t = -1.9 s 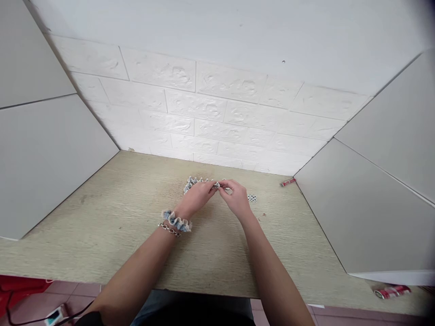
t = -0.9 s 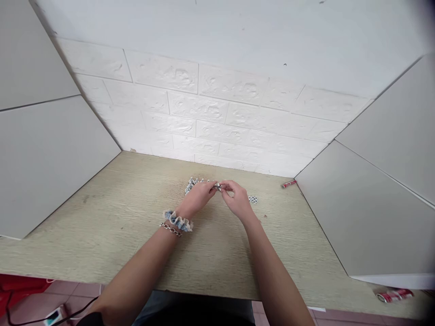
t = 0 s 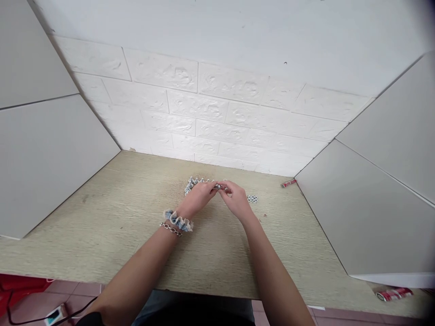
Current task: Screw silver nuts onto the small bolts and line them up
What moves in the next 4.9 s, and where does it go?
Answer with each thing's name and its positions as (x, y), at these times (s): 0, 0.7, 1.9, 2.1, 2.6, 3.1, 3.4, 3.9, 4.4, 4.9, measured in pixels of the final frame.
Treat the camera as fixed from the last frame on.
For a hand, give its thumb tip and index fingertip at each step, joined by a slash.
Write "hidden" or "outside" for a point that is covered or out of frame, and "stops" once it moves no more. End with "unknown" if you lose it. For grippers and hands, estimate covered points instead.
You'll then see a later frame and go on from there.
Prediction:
right hand: (221, 189)/(218, 187) (227, 184)/(226, 199) (220, 191)/(218, 187) (222, 187)/(220, 197) (220, 192)/(218, 191) (223, 188)/(223, 199) (220, 190)/(221, 191) (221, 192)/(219, 189) (225, 186)/(225, 195) (226, 185)/(225, 196)

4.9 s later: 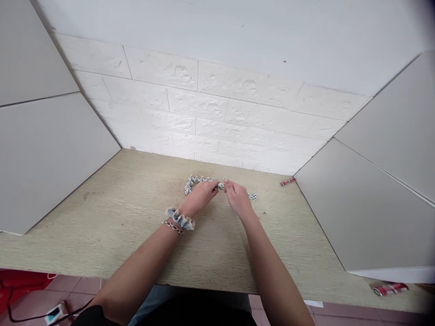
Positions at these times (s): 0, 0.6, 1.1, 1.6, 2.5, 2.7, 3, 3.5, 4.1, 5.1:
left hand: (218, 190)/(221, 188) (219, 190)/(222, 190) (218, 190)/(222, 189) (221, 190)/(223, 191) (221, 191)/(224, 188) (222, 192)/(227, 187) (223, 188)/(222, 175) (221, 180)/(221, 193) (221, 181)/(223, 192) (223, 183)/(223, 197)
right hand: (225, 183)/(224, 194) (221, 186)/(220, 193) (220, 188)/(220, 190) (222, 186)/(220, 190) (222, 187)/(218, 187) (222, 185)/(219, 188) (225, 180)/(223, 183) (223, 181)/(221, 184) (222, 183)/(220, 184) (228, 179)/(228, 196)

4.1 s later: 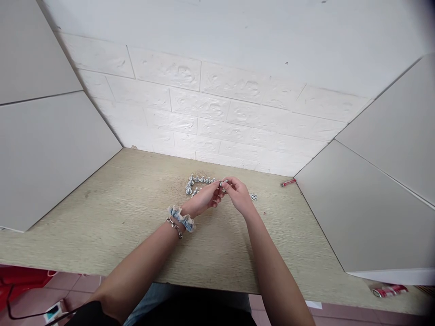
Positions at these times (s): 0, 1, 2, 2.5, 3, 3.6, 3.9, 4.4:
small silver bolt with nut: (222, 185) (226, 188) (221, 188) (220, 183) (219, 183) (207, 180) (191, 171) (190, 174)
left hand: (223, 181)/(224, 192) (225, 183)/(224, 196) (222, 183)/(220, 194) (218, 180)/(219, 190) (217, 180)/(218, 191) (206, 173)/(209, 183) (191, 167)/(193, 175) (190, 171)/(190, 179)
right hand: (223, 183)/(221, 184) (230, 179)/(229, 196) (223, 183)/(223, 197) (220, 187)/(218, 182) (221, 186)/(218, 185) (217, 187)/(216, 188) (200, 206)/(202, 208) (203, 203)/(204, 203)

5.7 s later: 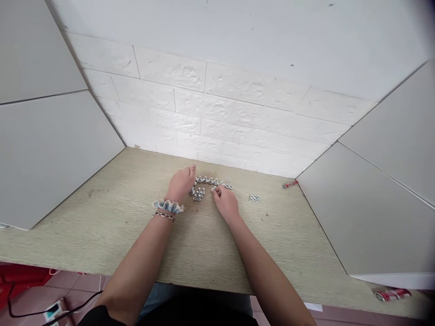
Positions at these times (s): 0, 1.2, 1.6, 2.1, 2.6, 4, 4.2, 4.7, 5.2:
small silver bolt: (214, 189) (207, 191) (220, 182) (224, 183) (216, 173) (219, 177) (222, 181) (226, 187) (226, 186)
silver nut: hidden hidden hidden (225, 196) hidden (225, 198) (231, 186) stops
left hand: (195, 167)/(194, 177) (199, 170)/(197, 180) (219, 181)/(221, 182) (225, 185)/(227, 187) (217, 176)/(219, 175) (220, 180)/(220, 179) (224, 184)/(224, 184) (226, 190)/(228, 192) (226, 191)/(230, 182)
right hand: (215, 191)/(215, 194) (207, 194)/(203, 192) (220, 186)/(216, 184) (233, 180)/(227, 181) (224, 183)/(226, 179) (227, 196)/(226, 199) (232, 188)/(231, 190) stops

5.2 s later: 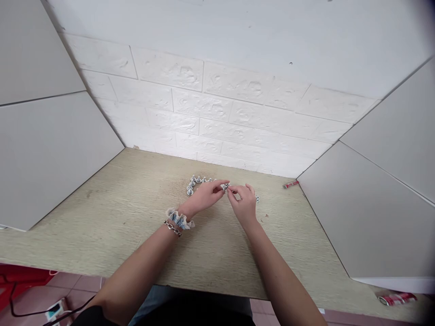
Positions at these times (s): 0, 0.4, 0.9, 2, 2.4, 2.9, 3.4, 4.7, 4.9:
silver nut: hidden hidden hidden (248, 198) (248, 198) (244, 199) (230, 189) (231, 203) (231, 203)
left hand: (224, 192)/(229, 183) (225, 192)/(230, 187) (225, 191)/(230, 188) (225, 185)/(223, 187) (225, 186)/(223, 187) (224, 191)/(224, 190) (223, 191)/(226, 191) (224, 193)/(224, 197) (221, 190)/(222, 193)
right hand: (229, 191)/(227, 192) (229, 192)/(227, 193) (229, 196)/(226, 191) (255, 184)/(253, 199) (247, 188)/(244, 197) (245, 198)/(245, 201) (230, 191)/(228, 188) (231, 188)/(233, 205) (234, 187)/(235, 201)

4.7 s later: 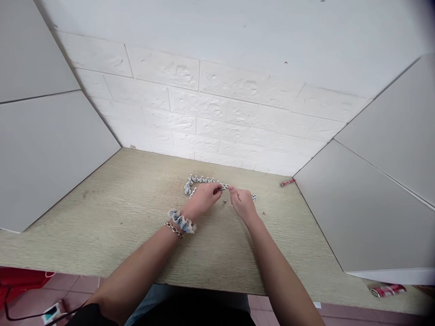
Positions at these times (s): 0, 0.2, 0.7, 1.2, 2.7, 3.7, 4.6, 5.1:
silver nut: (225, 202) (225, 202) (240, 195) (246, 192) (223, 188) stops
right hand: (229, 187)/(230, 203) (231, 186)/(232, 199) (242, 195)/(239, 195) (251, 190)/(249, 189) (225, 190)/(220, 188) (229, 189)/(228, 195) (226, 195)/(221, 190) (226, 194)/(221, 190)

